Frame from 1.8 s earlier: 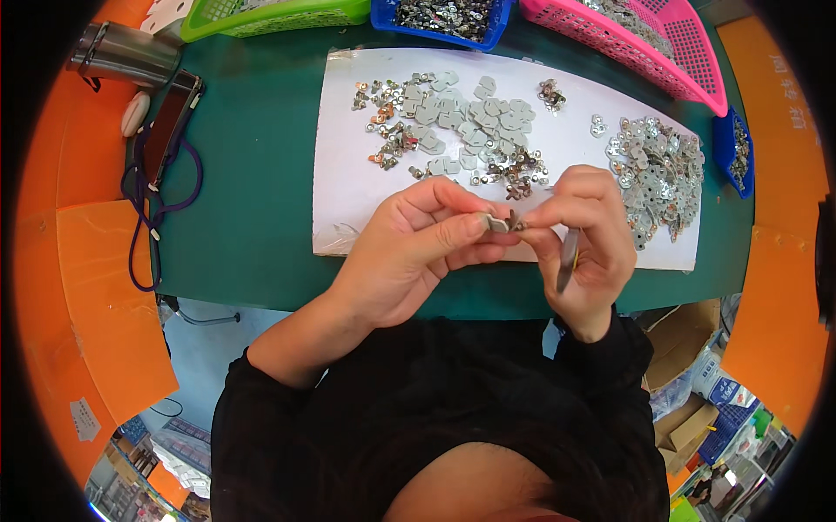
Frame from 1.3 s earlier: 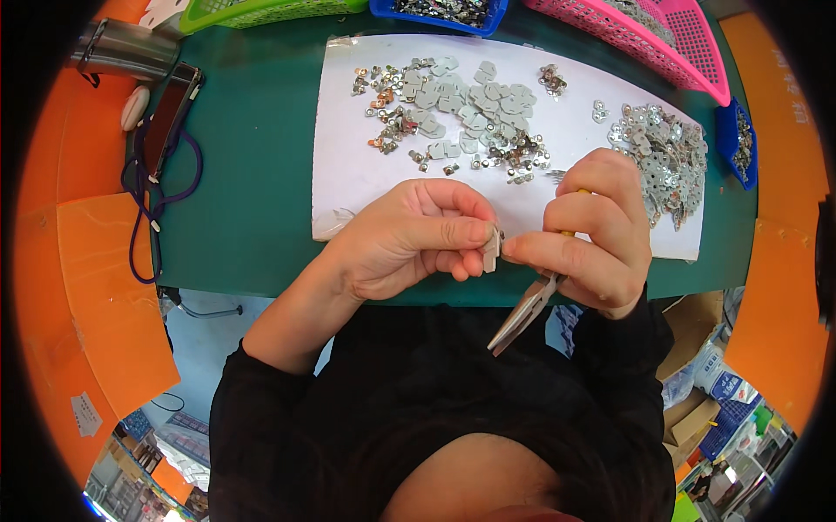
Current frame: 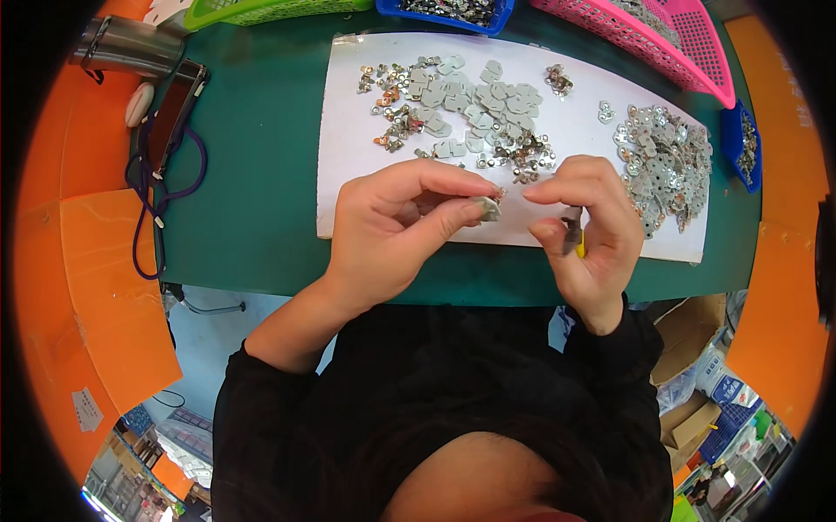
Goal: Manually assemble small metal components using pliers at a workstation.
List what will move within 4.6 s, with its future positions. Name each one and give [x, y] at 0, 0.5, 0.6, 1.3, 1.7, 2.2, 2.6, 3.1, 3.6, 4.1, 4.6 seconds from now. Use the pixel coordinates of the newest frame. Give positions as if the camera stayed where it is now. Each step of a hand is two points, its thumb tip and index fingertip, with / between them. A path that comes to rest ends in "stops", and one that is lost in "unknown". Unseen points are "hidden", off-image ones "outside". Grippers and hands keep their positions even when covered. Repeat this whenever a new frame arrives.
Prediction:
yellow-handled needle-nose pliers: [573, 235] [551, 256] [554, 224] [528, 207] [511, 217] [507, 247] [508, 252] [489, 225] [517, 228] [504, 230] [500, 253]
small grey plate with metal clip: [487, 209] [488, 225] [471, 208] [478, 195] [463, 193] [459, 219] [461, 225] [452, 202] [462, 230] [458, 238] hidden
left hand: [476, 216]/[488, 188] [469, 218]/[484, 195] [452, 210]/[471, 190] [461, 197]/[467, 171] [451, 186]/[467, 190] [450, 205]/[438, 210] [447, 212]/[437, 216] [444, 196]/[432, 204] [458, 215]/[446, 217] [457, 223]/[444, 227] [422, 266]/[408, 262]
right hand: [513, 228]/[529, 198] [507, 231]/[521, 204] [535, 216]/[539, 191] [519, 213]/[522, 178] [497, 224]/[504, 197] [508, 234]/[502, 283] [507, 229]/[509, 292] [499, 238]/[515, 244] [534, 240]/[556, 228] [521, 238]/[548, 228] [496, 268]/[521, 236]

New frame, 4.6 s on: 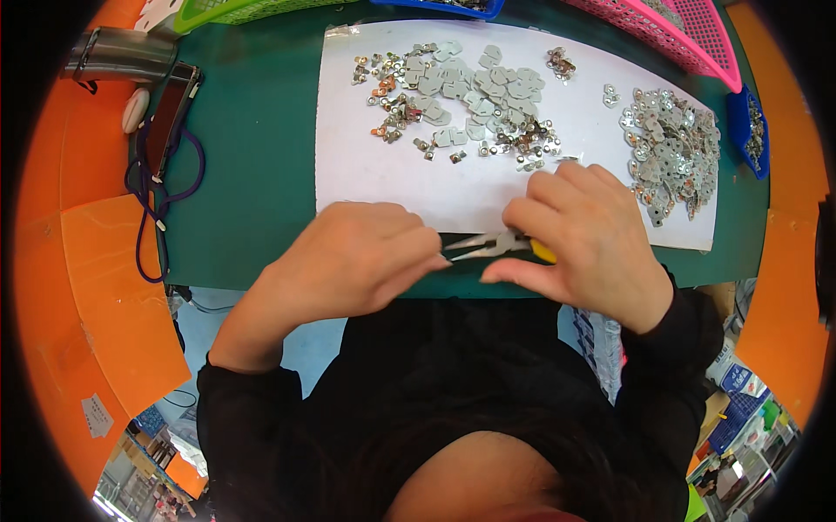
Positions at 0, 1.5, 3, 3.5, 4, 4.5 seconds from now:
yellow-handled needle-nose pliers: [507, 243] [484, 267] [631, 250] [604, 251] [599, 257] [551, 222]
small grey plate with metal clip: hidden [392, 163] [573, 206] [559, 199] [541, 205] [488, 221]
left hand: [427, 257]/[413, 253] [362, 152]/[384, 165] [554, 187]/[569, 213] [552, 188]/[559, 217] [531, 201]/[532, 189] [499, 226]/[499, 195]
right hand: [503, 258]/[528, 225] [492, 243]/[487, 224] [585, 199]/[596, 198] [560, 194]/[583, 196] [538, 217]/[559, 201] [572, 207]/[555, 176]

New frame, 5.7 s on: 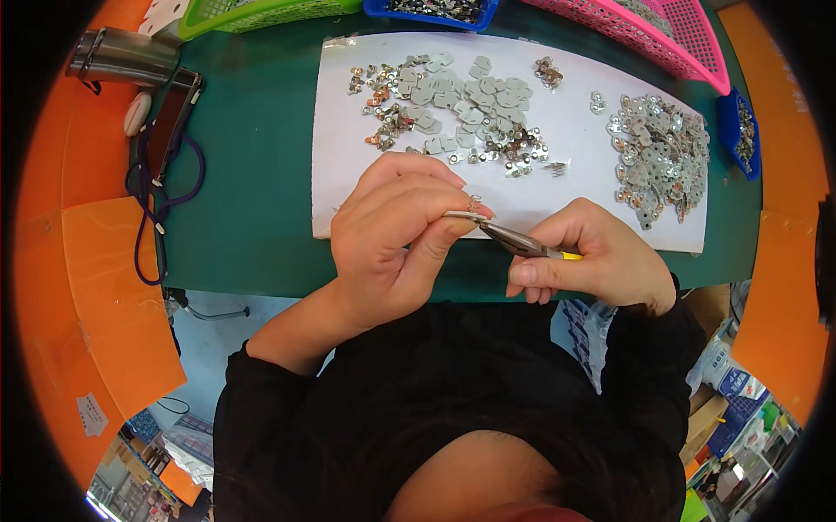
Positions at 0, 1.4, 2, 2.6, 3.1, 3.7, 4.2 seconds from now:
yellow-handled needle-nose pliers: [528, 245] [522, 215] [519, 214] [665, 180] [637, 152] [538, 151] [565, 147]
small grey plate with metal clip: [466, 217] [465, 178] [462, 185] [639, 136] hidden hidden hidden
left hand: [474, 217]/[475, 208] [468, 182]/[464, 192] [466, 187]/[475, 194] [451, 138]/[444, 140] [507, 88]/[493, 77] [498, 97]/[481, 84] [493, 95]/[488, 83]
right hand: [512, 279]/[515, 294] [504, 221]/[525, 225] [517, 220]/[534, 221] [659, 185]/[668, 190] [620, 150]/[633, 145] [546, 165]/[558, 146] [555, 153]/[567, 141]

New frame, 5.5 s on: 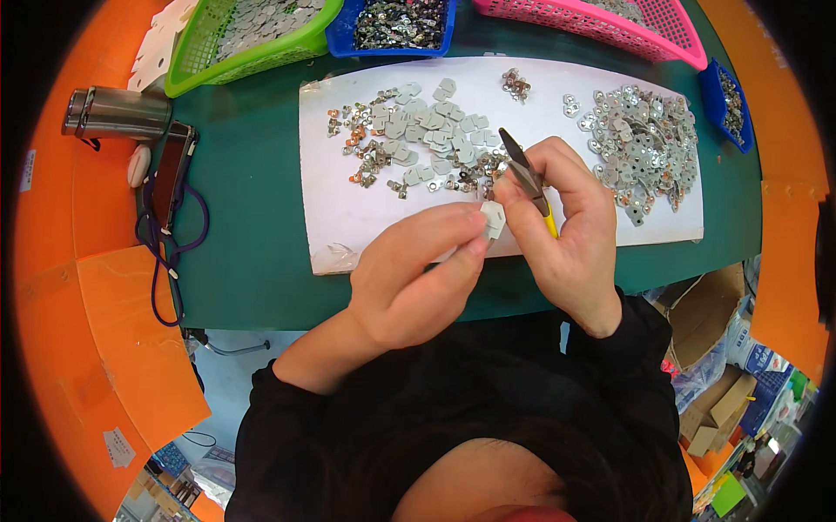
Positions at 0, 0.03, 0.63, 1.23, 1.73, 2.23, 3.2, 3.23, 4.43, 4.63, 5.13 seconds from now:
yellow-handled needle-nose pliers: [529, 183] [529, 183] [533, 196] [525, 249] [520, 223] [512, 228] [519, 221] [519, 220] [530, 244] stops
small grey plate with metal clip: [492, 219] [491, 219] [481, 220] [480, 244] [467, 226] [460, 231] [459, 225] [460, 225] [463, 257] [464, 261] [465, 268]
left hand: [473, 237]/[473, 236] [472, 241]/[473, 239] [465, 249]/[467, 250] [455, 238]/[478, 218] [452, 230]/[468, 204] [437, 229]/[449, 215] [444, 213]/[458, 239] [445, 213]/[457, 237] [441, 255]/[443, 255] [441, 262]/[445, 261] [443, 260]/[449, 264]
right hand: [501, 197]/[515, 187] [501, 198]/[514, 189] [504, 211]/[509, 216] [513, 248]/[521, 225] [538, 226]/[532, 189] [539, 233]/[527, 204] [565, 226]/[539, 183] [567, 222]/[542, 182] [535, 265]/[552, 230] stops

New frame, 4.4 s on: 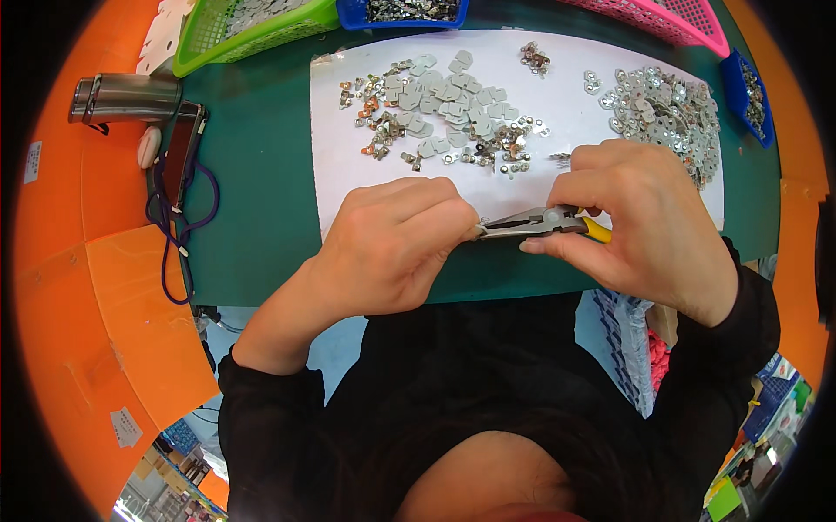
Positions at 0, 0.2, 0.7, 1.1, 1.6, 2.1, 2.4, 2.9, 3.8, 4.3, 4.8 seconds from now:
yellow-handled needle-nose pliers: [549, 222] [549, 223] [551, 225] [553, 224] [551, 222] [549, 223] [518, 269] [518, 204] [468, 185] [492, 228] [504, 218]
small grey plate with metal clip: [478, 232] [479, 237] [480, 244] [482, 244] [480, 239] [478, 241] [483, 280] [396, 196] [411, 201] [435, 216] [436, 219]
left hand: [456, 229]/[457, 230] [455, 238]/[459, 236] [457, 236]/[463, 240] [459, 237]/[465, 242] [465, 220]/[465, 235] [466, 223]/[464, 236] [464, 287]/[458, 278] [384, 199]/[386, 205] [404, 206]/[398, 187] [414, 216]/[418, 198] [417, 220]/[418, 204]
right hand: [553, 244]/[571, 208] [555, 244]/[574, 209] [555, 245]/[574, 210] [555, 246]/[574, 209] [551, 249]/[573, 210] [547, 247]/[574, 215] [551, 259]/[573, 253] [537, 211]/[510, 183] [435, 201]/[427, 180] [476, 209]/[446, 197] [466, 224]/[446, 198]

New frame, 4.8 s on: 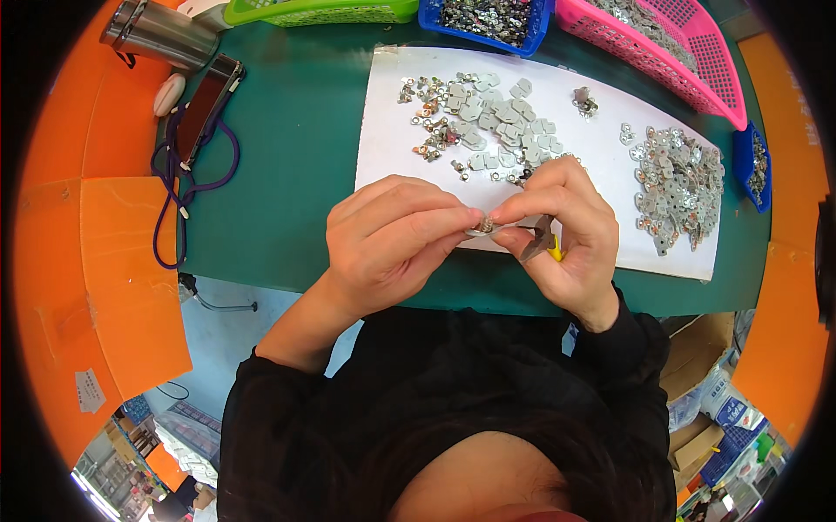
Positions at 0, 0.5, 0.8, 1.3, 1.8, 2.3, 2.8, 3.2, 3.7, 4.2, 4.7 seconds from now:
yellow-handled needle-nose pliers: [543, 240] [532, 255] [534, 257] [533, 257] [531, 257] [543, 210] [546, 216] [538, 221] [538, 229] [520, 246] [478, 232]
small grey plate with metal clip: [482, 230] [488, 226] [489, 227] [489, 227] [488, 228] [483, 205] [469, 195] [479, 211] [476, 214] [465, 243] [423, 243]
left hand: [460, 227]/[473, 212] [467, 254]/[482, 183] [469, 251]/[486, 199] [465, 242]/[485, 198] [465, 240]/[483, 205] [468, 217]/[474, 205] [452, 184]/[454, 179] [465, 204]/[462, 203] [463, 205]/[462, 203] [447, 227]/[442, 227] [413, 241]/[408, 241]
right hand: [504, 239]/[499, 212] [506, 231]/[512, 215] [509, 234]/[516, 214] [510, 235]/[513, 215] [510, 236]/[513, 216] [498, 217]/[512, 207] [524, 224]/[529, 198] [533, 234]/[532, 200] [521, 242]/[531, 212] [515, 258]/[544, 247] [491, 245]/[494, 220]

